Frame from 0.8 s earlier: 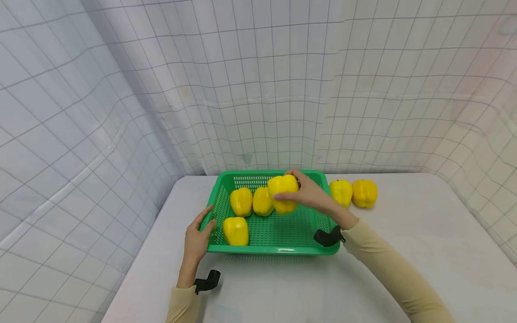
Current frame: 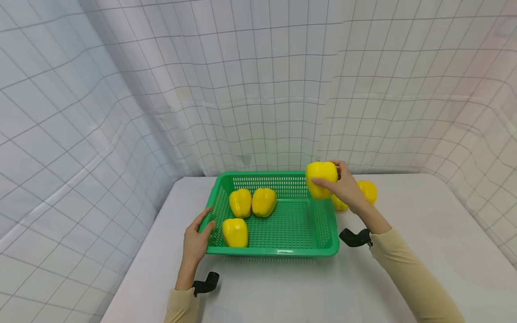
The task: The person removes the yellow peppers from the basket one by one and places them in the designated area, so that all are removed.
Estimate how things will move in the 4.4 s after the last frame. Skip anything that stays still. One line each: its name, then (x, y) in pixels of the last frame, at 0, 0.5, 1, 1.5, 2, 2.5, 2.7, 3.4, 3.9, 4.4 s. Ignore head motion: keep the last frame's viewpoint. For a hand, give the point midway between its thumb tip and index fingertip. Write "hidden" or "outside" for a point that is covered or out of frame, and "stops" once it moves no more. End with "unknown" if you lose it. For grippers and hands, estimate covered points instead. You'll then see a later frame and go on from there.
yellow bell pepper: (322, 179) (349, 175) (375, 175) (388, 179) (392, 185) (392, 191) (391, 193) stops
right hand: (313, 170) (342, 166) (368, 166) (381, 171) (386, 177) (387, 184) (388, 185) (386, 189) (387, 188) (383, 175)

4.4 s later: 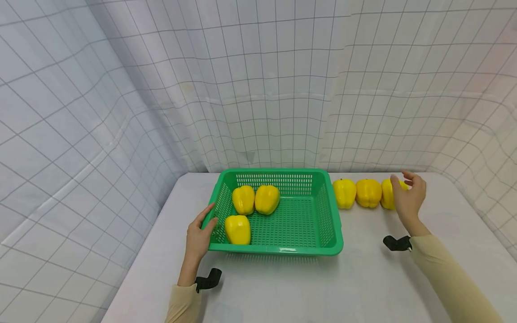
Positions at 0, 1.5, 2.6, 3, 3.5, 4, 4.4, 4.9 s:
right hand: (390, 174) (274, 184) (256, 190) (256, 193) (258, 196) (263, 198) (263, 199) (263, 189)

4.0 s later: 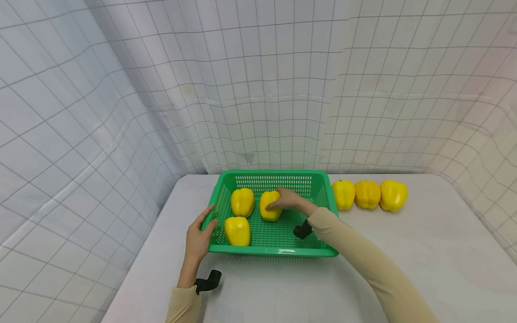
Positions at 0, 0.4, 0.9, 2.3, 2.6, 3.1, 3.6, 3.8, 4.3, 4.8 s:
yellow bell pepper: (271, 206) (272, 207) (270, 196) (297, 178) (310, 178) (341, 183) (358, 196) (359, 201) (355, 214) (353, 222)
right hand: (262, 199) (263, 200) (263, 191) (291, 170) (305, 170) (336, 173) (354, 187) (354, 191) (351, 205) (348, 213)

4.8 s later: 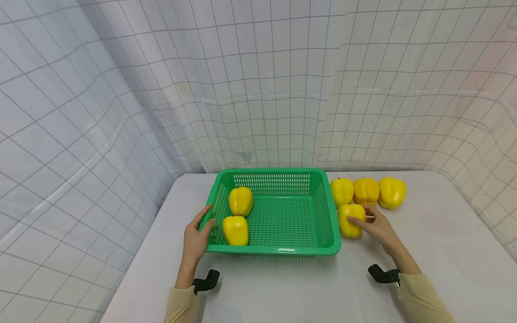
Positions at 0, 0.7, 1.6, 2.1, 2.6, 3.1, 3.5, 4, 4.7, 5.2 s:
right hand: (346, 211) (346, 213) (350, 208) (338, 196) (303, 193) (271, 203) (253, 213) (236, 221) (225, 224) (225, 226)

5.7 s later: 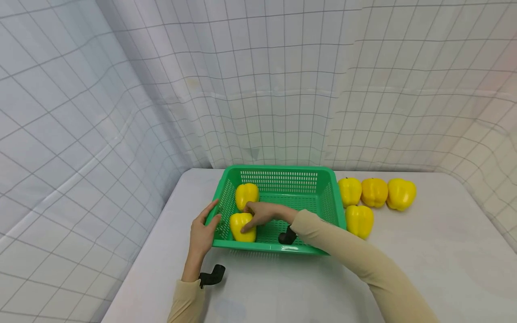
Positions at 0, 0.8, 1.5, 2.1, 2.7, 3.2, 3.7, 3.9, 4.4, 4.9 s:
yellow bell pepper: (243, 227) (249, 225) (255, 206) (269, 191) (299, 185) (336, 187) (363, 192) (372, 195) (385, 202) (389, 209)
right hand: (235, 222) (240, 218) (246, 199) (262, 183) (292, 177) (328, 175) (355, 178) (367, 181) (383, 191) (388, 201)

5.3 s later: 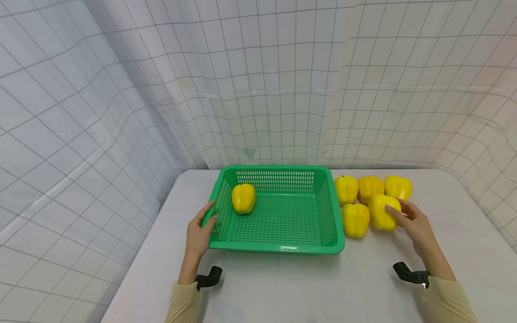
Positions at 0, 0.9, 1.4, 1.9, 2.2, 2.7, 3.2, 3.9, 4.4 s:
right hand: (384, 203) (381, 209) (383, 213) (385, 204) (368, 191) (306, 181) (264, 192) (233, 193) (227, 195)

